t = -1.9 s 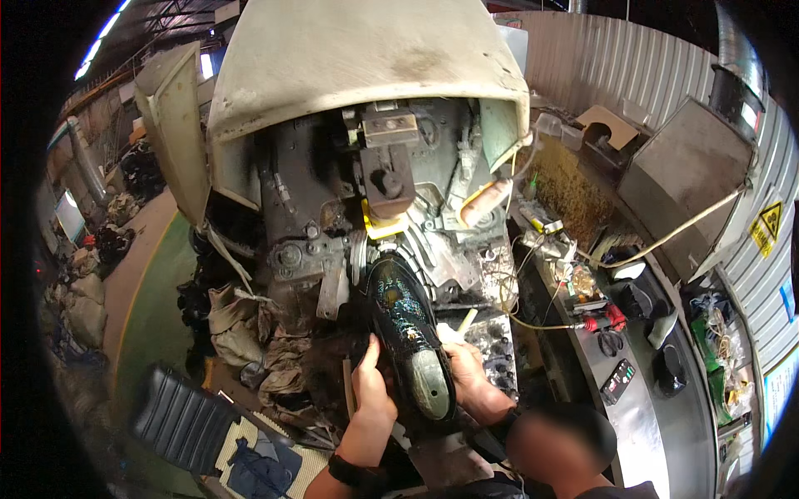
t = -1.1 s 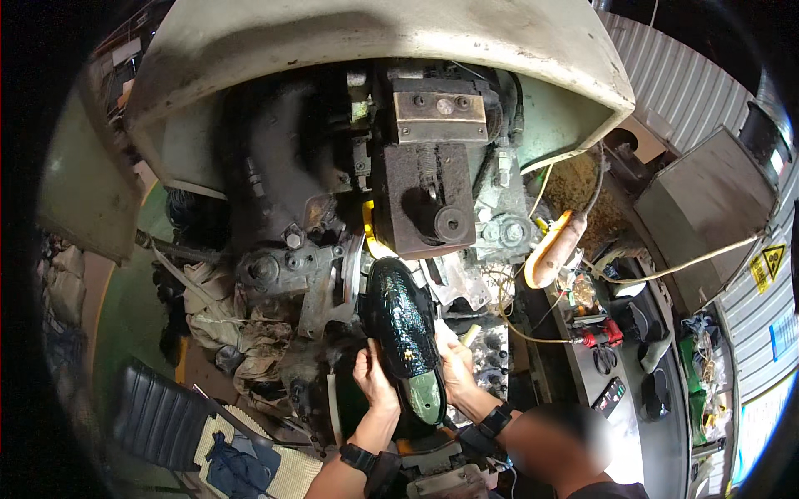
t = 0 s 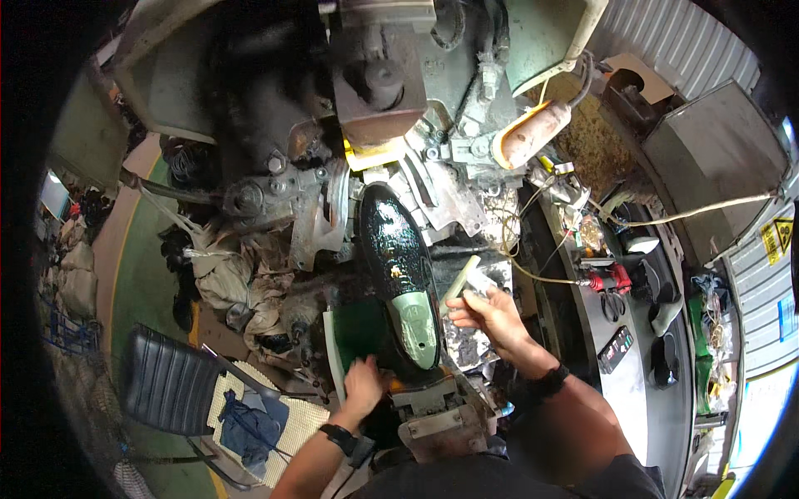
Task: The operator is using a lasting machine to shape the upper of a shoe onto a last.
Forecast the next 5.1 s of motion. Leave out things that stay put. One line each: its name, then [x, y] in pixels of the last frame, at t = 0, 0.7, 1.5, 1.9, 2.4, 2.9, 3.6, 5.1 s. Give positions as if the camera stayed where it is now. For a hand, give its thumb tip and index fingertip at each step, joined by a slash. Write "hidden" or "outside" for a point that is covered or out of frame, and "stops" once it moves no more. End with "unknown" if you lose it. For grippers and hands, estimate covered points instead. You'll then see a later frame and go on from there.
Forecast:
glossy black shoe on a green last: [399, 277] [399, 277] [399, 277] [399, 277] [399, 277] [399, 277] [399, 277] [627, 403]
black shoe on a last with white insole: hidden hidden hidden outside outside [740, 457] [718, 452] [718, 452]
left hand: [389, 375]/[372, 364] [291, 353]/[269, 341] [398, 384]/[375, 377] [301, 441]/[301, 402] outside/[474, 378] [616, 424]/[612, 370] [591, 353]/[593, 326] [562, 371]/[564, 378]
right hand: [469, 291]/[462, 291] [535, 307]/[521, 303] [528, 340]/[510, 338] [531, 373]/[516, 358] [566, 434]/[504, 425] [605, 454]/[591, 445] [644, 486]/[641, 483] [639, 400]/[622, 390]

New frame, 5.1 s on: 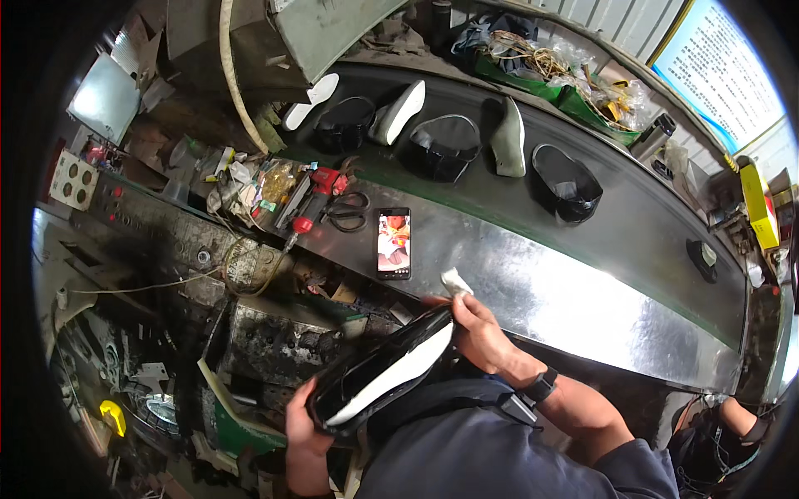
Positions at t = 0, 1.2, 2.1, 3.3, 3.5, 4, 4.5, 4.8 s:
glossy black shoe on a green last: [381, 371] [505, 335] [702, 338] stops
black patent shoe upper: [564, 183] [564, 183] [564, 183] [564, 183] [564, 183] [600, 141] [599, 154] [608, 211]
green shoe last with white insole: [508, 140] [508, 140] [508, 140] [508, 140] [508, 140] [508, 140] [558, 152] [566, 219]
left hand: [307, 378]/[330, 369] [517, 362]/[527, 284] [444, 334]/[449, 314] [454, 336]/[450, 312] [415, 350]/[412, 329] [407, 360]/[403, 342] [392, 368]/[387, 350] [434, 340]/[436, 322]
right hand: [459, 295]/[433, 296] [516, 369]/[537, 311] [653, 331]/[650, 326] [590, 278]/[585, 279] [636, 236]/[631, 246] [621, 179]/[633, 173] [559, 203]/[582, 176] [574, 276]/[592, 236]

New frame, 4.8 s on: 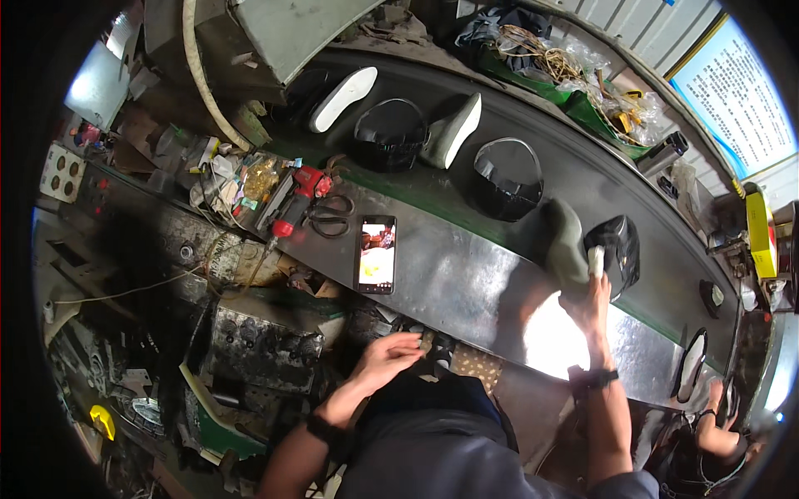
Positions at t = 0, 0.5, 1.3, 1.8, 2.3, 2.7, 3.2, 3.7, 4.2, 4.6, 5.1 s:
black patent shoe upper: [614, 253] [584, 353] [565, 337] [496, 315] [492, 318] [484, 327] [312, 454] [172, 486] [146, 451] [148, 441] [152, 442]
green shoe last with white insole: [566, 249] [503, 322] [478, 314] [494, 342] [491, 340] [489, 352] [371, 459] outside [174, 458] [179, 451] [184, 451]
left hand: [416, 357]/[419, 338] [505, 341]/[503, 310] [494, 284]/[513, 293] [485, 251]/[475, 251] [490, 270]/[462, 250] [472, 268]/[455, 262] [305, 350]/[292, 344] [172, 481]/[171, 466] [172, 444]/[174, 439] [181, 434]/[186, 432] [184, 431]/[186, 426]
right hand: [566, 298]/[590, 258] [576, 400]/[597, 385] [579, 385]/[572, 378] [483, 393]/[494, 378] [474, 383]/[508, 348] [483, 392]/[511, 350] [386, 394]/[384, 377] [196, 448]/[198, 447] [179, 418]/[176, 413] [173, 404]/[174, 400] [176, 405]/[178, 403]

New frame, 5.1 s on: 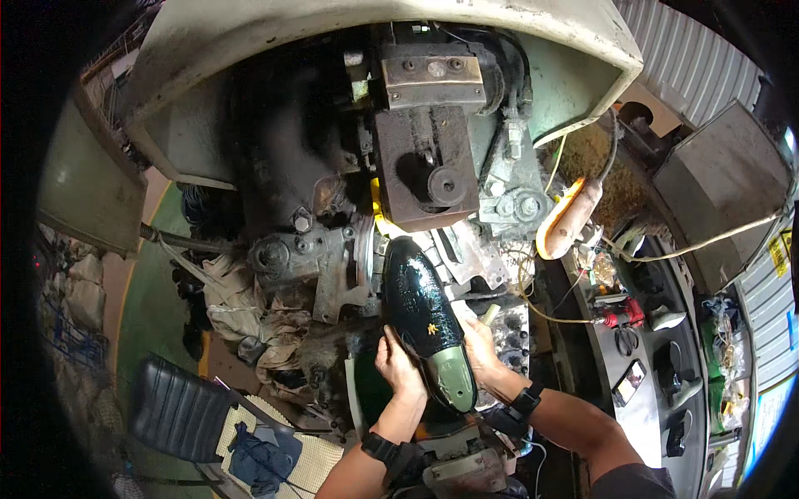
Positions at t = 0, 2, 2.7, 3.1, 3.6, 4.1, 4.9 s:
green shoe last with white insole: [446, 364] [429, 360] stops
black patent shoe upper: [677, 433] [677, 433] [704, 434] [697, 430] [687, 453] [676, 479] [698, 453]
green shoe last with white insole: [682, 395] [682, 395] [682, 395] [685, 406] [665, 440] [638, 457] [683, 430]
left hand: [385, 327]/[398, 327] [606, 446]/[612, 431] [578, 438]/[587, 426] [568, 426]/[577, 414] [604, 437]/[610, 429] [641, 468]/[637, 460] [699, 450]/[687, 460]
right hand: [454, 316]/[444, 313] [659, 462]/[651, 457] [699, 433]/[707, 436] [668, 412]/[688, 415] [646, 464]/[673, 452] outside [655, 493]/[674, 483]

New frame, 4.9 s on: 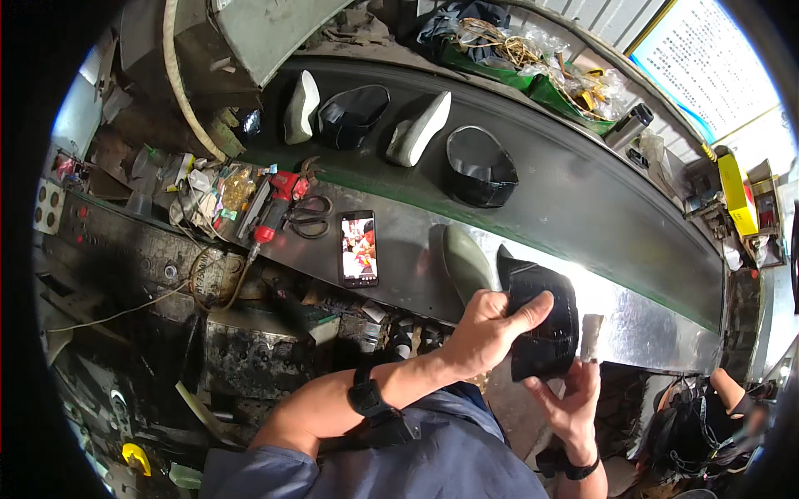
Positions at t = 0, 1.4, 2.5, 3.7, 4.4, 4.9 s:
black patent shoe upper: [541, 318] [488, 306] [477, 303] [197, 496] [162, 457] [170, 440]
green shoe last with white insole: [472, 277] [472, 277] [493, 323] outside [180, 486] [195, 471]
left hand: [547, 296]/[532, 331] [470, 252]/[481, 265] [475, 250]/[452, 242] [165, 487]/[167, 471] [173, 467]/[173, 447] [189, 453]/[194, 450]
right hand: [533, 382]/[567, 334] [497, 387]/[496, 369] [474, 367]/[496, 330] [207, 461]/[209, 464] [170, 436]/[169, 433] [179, 419]/[180, 418]

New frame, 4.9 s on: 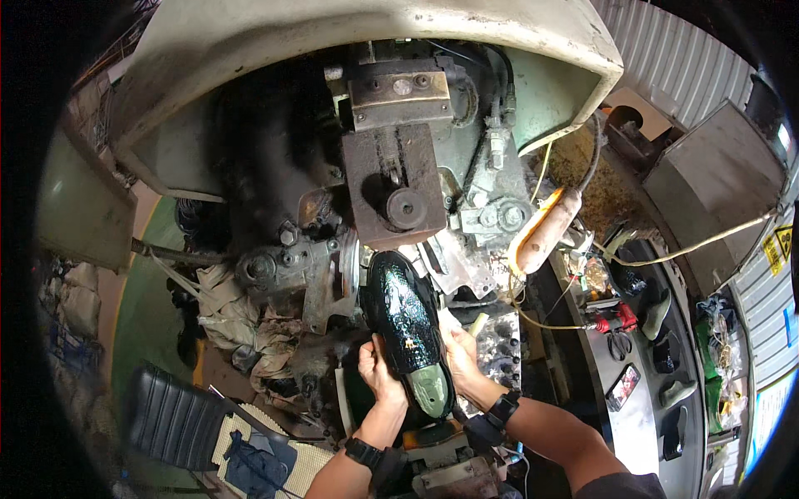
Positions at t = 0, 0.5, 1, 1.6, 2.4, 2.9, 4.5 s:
black patent shoe upper: [403, 318] [404, 325] [400, 323] [409, 337] stops
left hand: [373, 339]/[382, 345] [374, 341]/[385, 336] [374, 333]/[411, 322] [319, 378]/[304, 368] [352, 446]/[353, 440] [409, 447]/[406, 431] [557, 390]/[562, 387]
right hand: [438, 324]/[429, 322] [440, 328]/[423, 324] [445, 336]/[419, 335] [486, 350]/[477, 351] [540, 367]/[541, 366] [638, 441]/[562, 465] [594, 497]/[629, 454]

